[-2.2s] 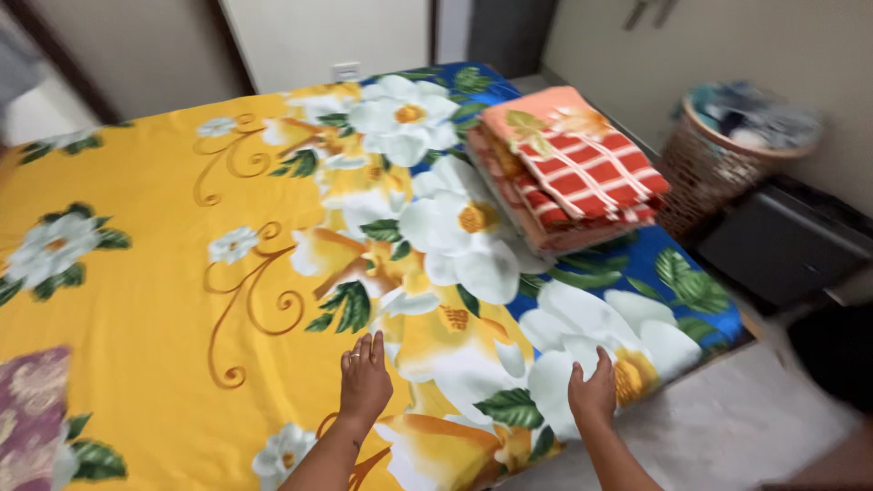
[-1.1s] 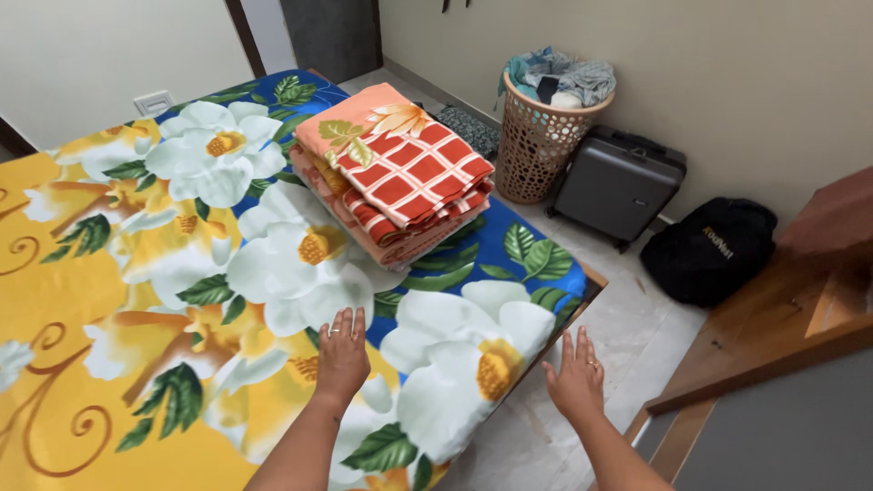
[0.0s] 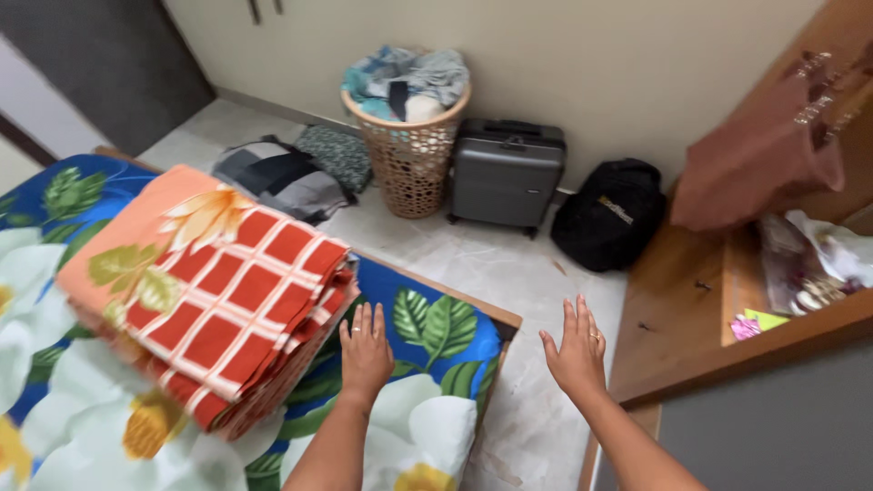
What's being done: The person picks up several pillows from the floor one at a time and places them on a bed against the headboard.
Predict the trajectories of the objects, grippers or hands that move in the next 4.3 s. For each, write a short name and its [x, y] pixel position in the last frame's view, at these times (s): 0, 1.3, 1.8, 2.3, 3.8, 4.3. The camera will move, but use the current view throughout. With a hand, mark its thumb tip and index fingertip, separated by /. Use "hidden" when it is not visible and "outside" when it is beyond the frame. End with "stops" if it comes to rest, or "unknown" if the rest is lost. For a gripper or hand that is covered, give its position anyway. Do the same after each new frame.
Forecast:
left hand: [384, 341]/[377, 305] [480, 152]/[475, 126] [428, 104]/[419, 80] [371, 80]/[355, 60] [236, 52]/[220, 35] [245, 44]/[232, 32]
right hand: [543, 334]/[569, 302] [605, 136]/[614, 117] [526, 71]/[530, 52] [455, 40]/[454, 19] [287, 27]/[281, 7] [284, 34]/[285, 20]

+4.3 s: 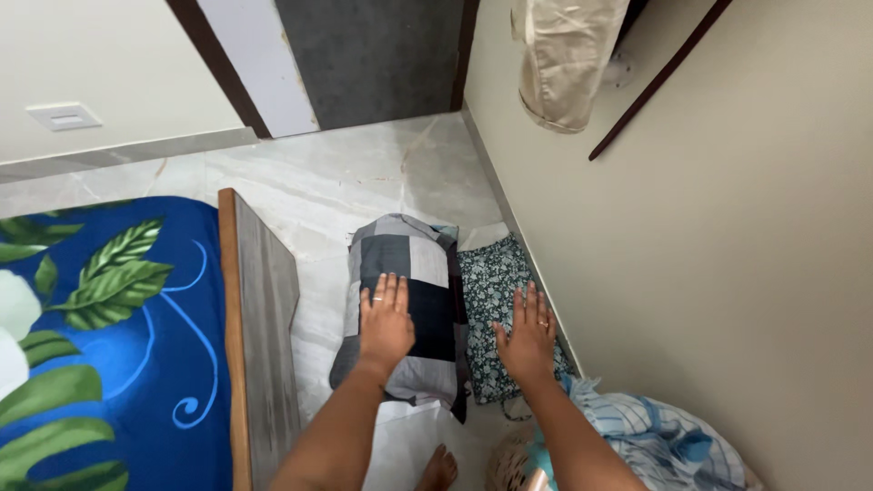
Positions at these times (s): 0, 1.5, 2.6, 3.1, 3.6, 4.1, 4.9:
green floral pillow: [502, 314] [529, 267] [534, 297] [505, 300] [369, 287] [239, 472] outside
left hand: [407, 317]/[401, 278] [506, 314]/[498, 305] [500, 280]/[496, 274] [447, 308]/[453, 315] [254, 308]/[308, 310] outside outside
right hand: [497, 322]/[521, 290] [539, 304]/[570, 333] [569, 265]/[592, 279] [499, 228]/[530, 237] [401, 295]/[410, 287] [256, 457]/[280, 427] outside

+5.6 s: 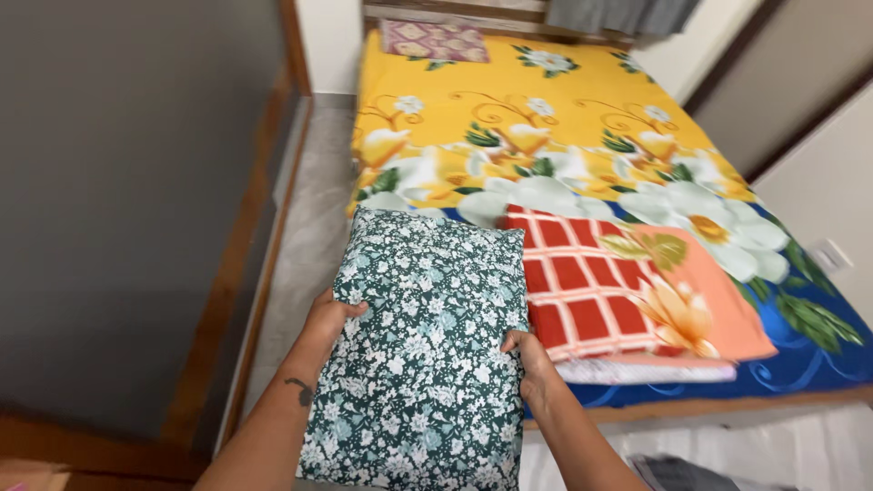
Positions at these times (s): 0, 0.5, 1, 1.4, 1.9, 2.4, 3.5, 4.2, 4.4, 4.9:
green floral pillow: [426, 348] [241, 285] [219, 196] [252, 134] [257, 77] [302, 47] outside outside outside outside
left hand: [365, 310]/[363, 292] [213, 266]/[213, 247] [201, 183]/[197, 170] [230, 145]/[230, 139] [231, 82]/[233, 89] [272, 57]/[273, 68] outside outside outside outside
right hand: [503, 344]/[486, 341] [355, 288]/[347, 288] [328, 215]/[330, 212] [329, 146]/[333, 148] [331, 116]/[334, 116] [359, 88]/[361, 90] outside/[391, 21] [417, 6]/[412, 26] [426, 10]/[423, 29] [436, 27]/[436, 50]

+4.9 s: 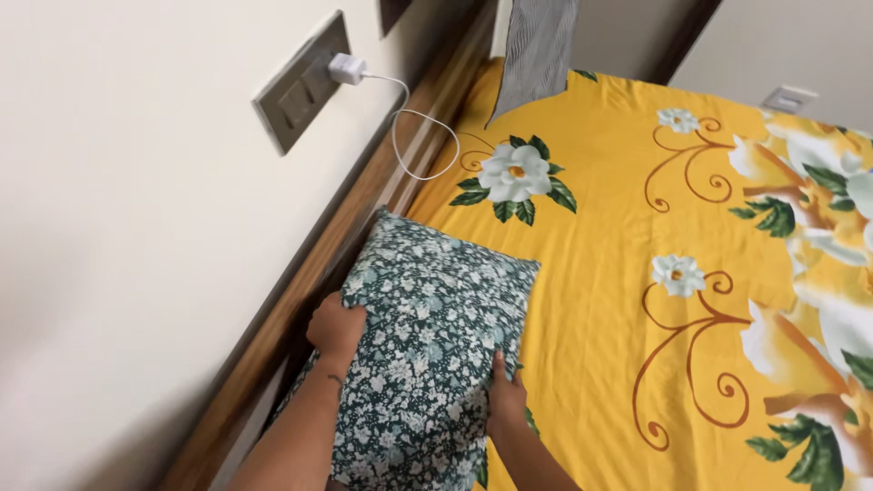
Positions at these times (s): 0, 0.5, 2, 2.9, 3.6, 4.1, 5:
green floral pillow: [426, 352] [421, 319] [462, 445] hidden hidden hidden hidden
left hand: [355, 310]/[349, 313] [379, 358]/[364, 319] [593, 468]/[598, 428] outside outside outside outside
right hand: [500, 355]/[509, 369] [428, 406]/[489, 362] outside outside outside outside outside

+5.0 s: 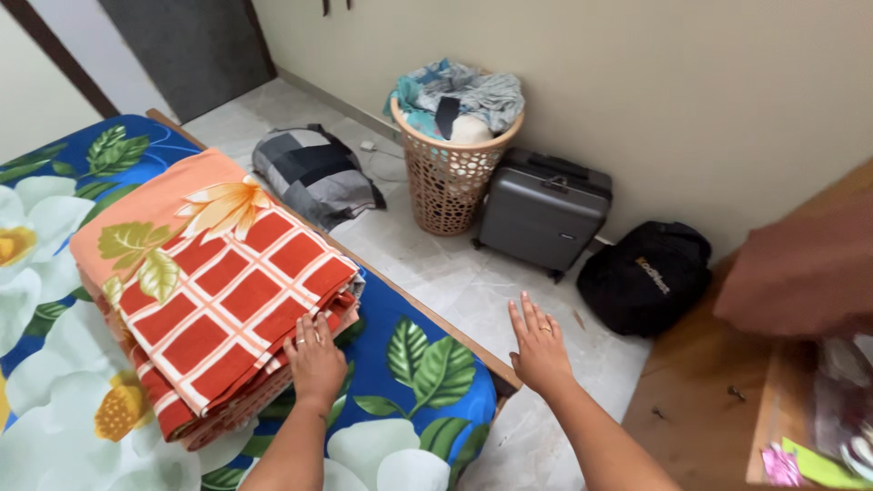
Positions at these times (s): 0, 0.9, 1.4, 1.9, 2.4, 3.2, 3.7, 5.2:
grey and black patchwork pillow: [314, 172] [314, 172] [314, 172] [314, 172] [314, 172] [314, 172] [322, 150] [322, 168]
left hand: [333, 348]/[316, 316] [418, 206]/[403, 181] [416, 191]/[399, 169] [335, 152]/[320, 130] [286, 97]/[269, 74] [284, 115]/[265, 110] [300, 159]/[284, 163] [297, 133]/[293, 146]
right hand: [513, 360]/[513, 304] [535, 212]/[546, 169] [528, 170]/[535, 128] [428, 124]/[425, 80] [360, 80]/[353, 42] [335, 97]/[337, 76] [338, 135]/[357, 128] [340, 108]/[356, 126]

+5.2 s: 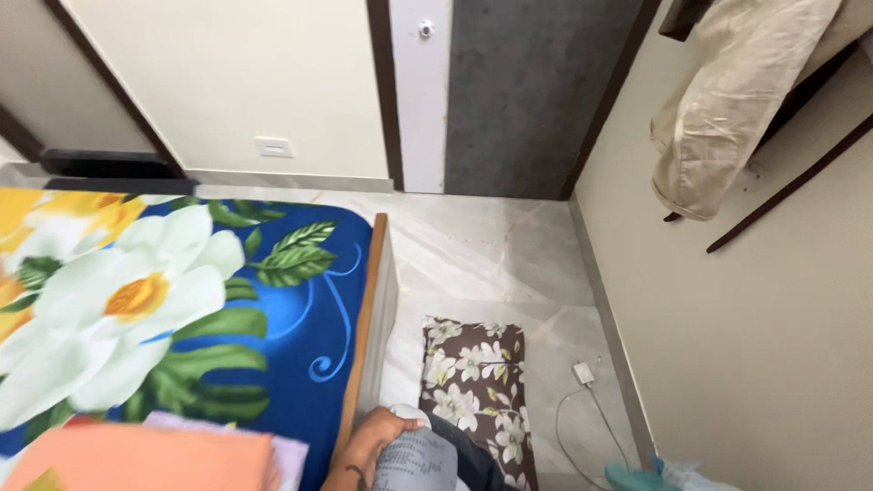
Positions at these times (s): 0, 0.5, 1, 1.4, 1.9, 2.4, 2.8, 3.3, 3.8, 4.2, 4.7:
grey and black patchwork pillow: [434, 461] outside outside outside outside outside outside outside outside outside outside
left hand: [422, 427]/[411, 425] outside outside outside unknown
right hand: [513, 432]/[524, 453] outside outside outside outside outside outside outside outside outside outside

